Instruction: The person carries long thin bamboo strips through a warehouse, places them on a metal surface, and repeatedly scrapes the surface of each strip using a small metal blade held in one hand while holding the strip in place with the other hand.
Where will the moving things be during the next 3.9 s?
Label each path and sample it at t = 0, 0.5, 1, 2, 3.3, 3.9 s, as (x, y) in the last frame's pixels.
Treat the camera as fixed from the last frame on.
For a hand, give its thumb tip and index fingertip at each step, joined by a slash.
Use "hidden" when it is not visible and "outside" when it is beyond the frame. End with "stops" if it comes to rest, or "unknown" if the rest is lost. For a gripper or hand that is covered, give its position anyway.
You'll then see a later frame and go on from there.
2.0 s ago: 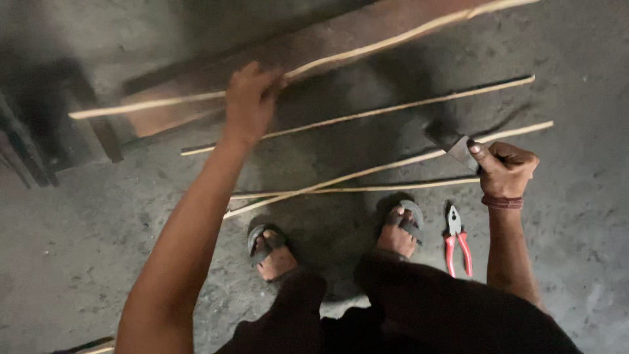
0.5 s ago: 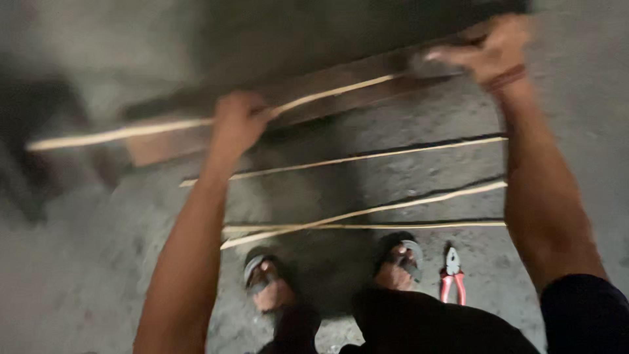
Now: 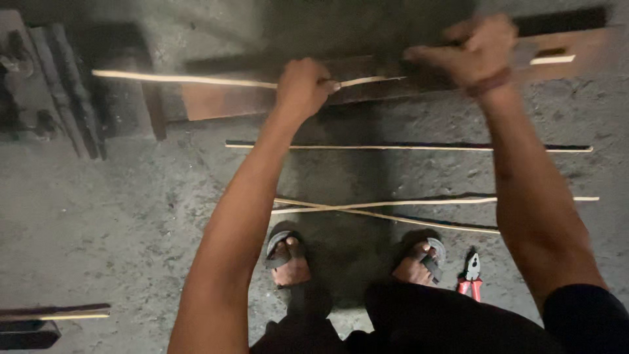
long thin pale strip: (336, 86) (324, 86) (351, 37) (430, 80) (380, 74) (348, 81)
gray angled metal tool: (470, 61) (610, 51) (449, 188) (437, 188) (501, 134) (613, 41)
left hand: (337, 88)/(328, 82) (333, 87)/(324, 83) (375, 31)/(366, 29) (321, 83)/(317, 72) (305, 79)/(297, 73) (292, 80)/(280, 73)
right hand: (422, 55)/(457, 40) (580, 46)/(583, 42) (427, 188)/(452, 194) (513, 69)/(526, 71) (486, 124)/(509, 124) (584, 21)/(615, 1)

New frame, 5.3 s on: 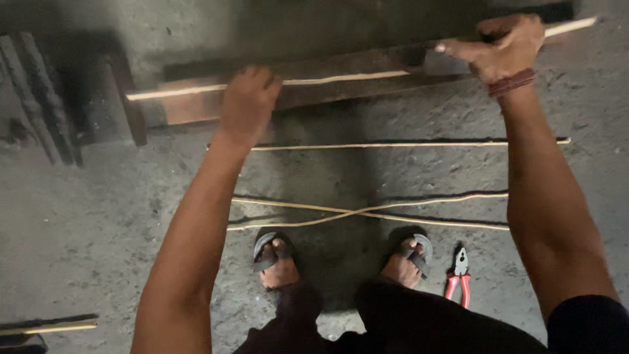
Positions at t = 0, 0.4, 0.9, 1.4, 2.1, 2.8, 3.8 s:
long thin pale strip: (359, 77) (374, 73) (345, 70) (371, 67) (325, 78) (374, 75) (354, 88)
gray angled metal tool: (467, 56) (474, 64) (455, 48) (489, 47) (400, 69) (549, 38) (484, 50)
left hand: (273, 96)/(276, 84) (279, 95)/(278, 89) (282, 97)/(276, 101) (283, 98)/(282, 94) (286, 111)/(284, 83) (281, 91)/(280, 88) (291, 101)/(289, 93)
right hand: (450, 56)/(479, 41) (449, 61)/(477, 39) (456, 45)/(483, 36) (487, 42)/(502, 34) (359, 63)/(406, 60) (522, 44)/(579, 4) (482, 37)/(517, 29)

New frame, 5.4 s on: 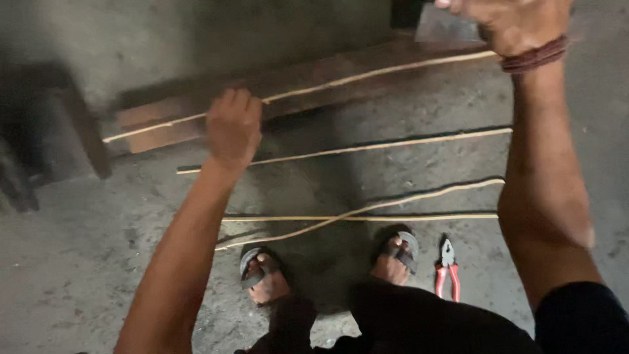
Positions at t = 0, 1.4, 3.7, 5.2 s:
gray angled metal tool: (462, 24) (519, 27) hidden (424, 58)
left hand: (254, 114)/(253, 112) (246, 117)/(251, 109) (241, 113)/(244, 108) (249, 108)/(250, 105)
right hand: (459, 7)/(469, 3) (516, 12)/(526, 10) unknown

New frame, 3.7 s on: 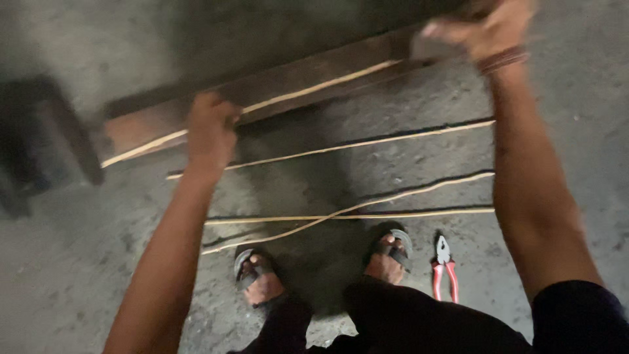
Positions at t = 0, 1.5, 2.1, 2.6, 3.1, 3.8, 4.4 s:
gray angled metal tool: hidden (411, 59) (432, 49) (400, 66) (421, 55) (524, 31) (457, 42)
left hand: (234, 117)/(237, 112) (242, 112)/(243, 110) (248, 109)/(247, 110) (249, 110)/(249, 108) (242, 108)/(246, 100) (240, 114)/(232, 111) (232, 113)/(234, 108)

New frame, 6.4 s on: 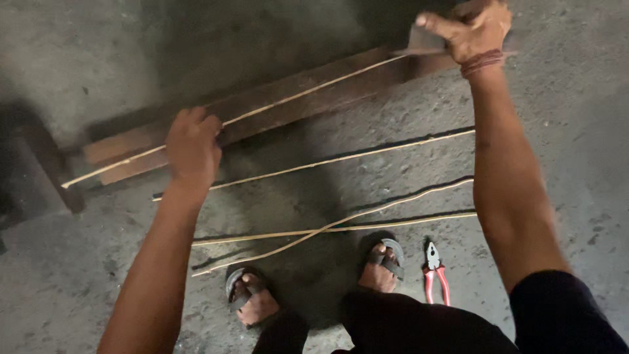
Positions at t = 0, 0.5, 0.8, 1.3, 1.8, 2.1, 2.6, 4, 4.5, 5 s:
long thin pale strip: (290, 98) (295, 98) (301, 95) (316, 94) (255, 104) (240, 115) (339, 88) (287, 102) (306, 93) (300, 88)
gray angled metal tool: (444, 35) (463, 29) (437, 42) (401, 61) (328, 90) (309, 100) (271, 108) (337, 82) (392, 56) (371, 69)
left hand: (213, 136)/(218, 129) (223, 138)/(225, 125) (232, 132)/(236, 122) (207, 130)/(210, 120) (179, 134)/(179, 122) (153, 149)/(157, 145) (157, 141)/(156, 142) (166, 146)/(167, 145) (171, 143)/(175, 140) (188, 139)/(189, 134)
right hand: (424, 23)/outside (424, 45)/(447, 38) unknown

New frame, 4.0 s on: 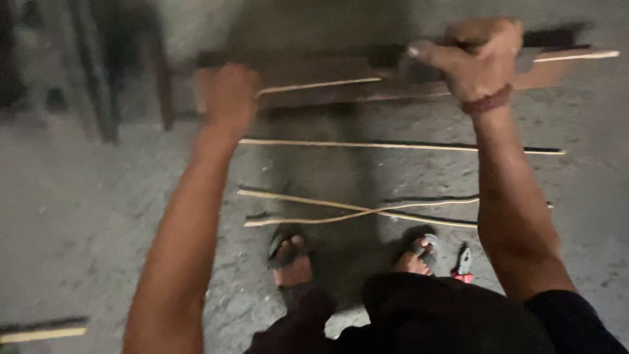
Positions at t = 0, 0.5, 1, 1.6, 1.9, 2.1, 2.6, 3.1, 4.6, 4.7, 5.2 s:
long thin pale strip: (375, 80) (410, 71) (401, 67) (383, 72) (385, 72) (390, 70) (387, 70) (388, 74) (386, 71) (381, 80) (371, 80)
gray angled metal tool: (462, 63) (494, 58) (461, 68) (577, 58) (557, 40) (566, 47) (612, 56) (558, 64) (464, 60) (440, 81) (438, 67)
left hand: (250, 94)/(249, 93) (270, 88)/(273, 86) (283, 89)/(284, 85) (288, 90)/(296, 82) (283, 91)/(291, 81) (285, 91)/(295, 80) (316, 78)/(323, 72) (316, 87)/(319, 81) (319, 105)/(322, 81) (308, 104)/(311, 82) (265, 119)/(239, 80)
right hand: (420, 54)/(440, 51) (492, 50)/(518, 48) (434, 64)/(468, 54) (540, 49)/(565, 40) (538, 32)/(569, 29) (569, 37)/(591, 31) (615, 56)/outside (544, 57)/(562, 49) (442, 63)/(477, 48) (417, 72)/(446, 56) (393, 51)/(417, 57)

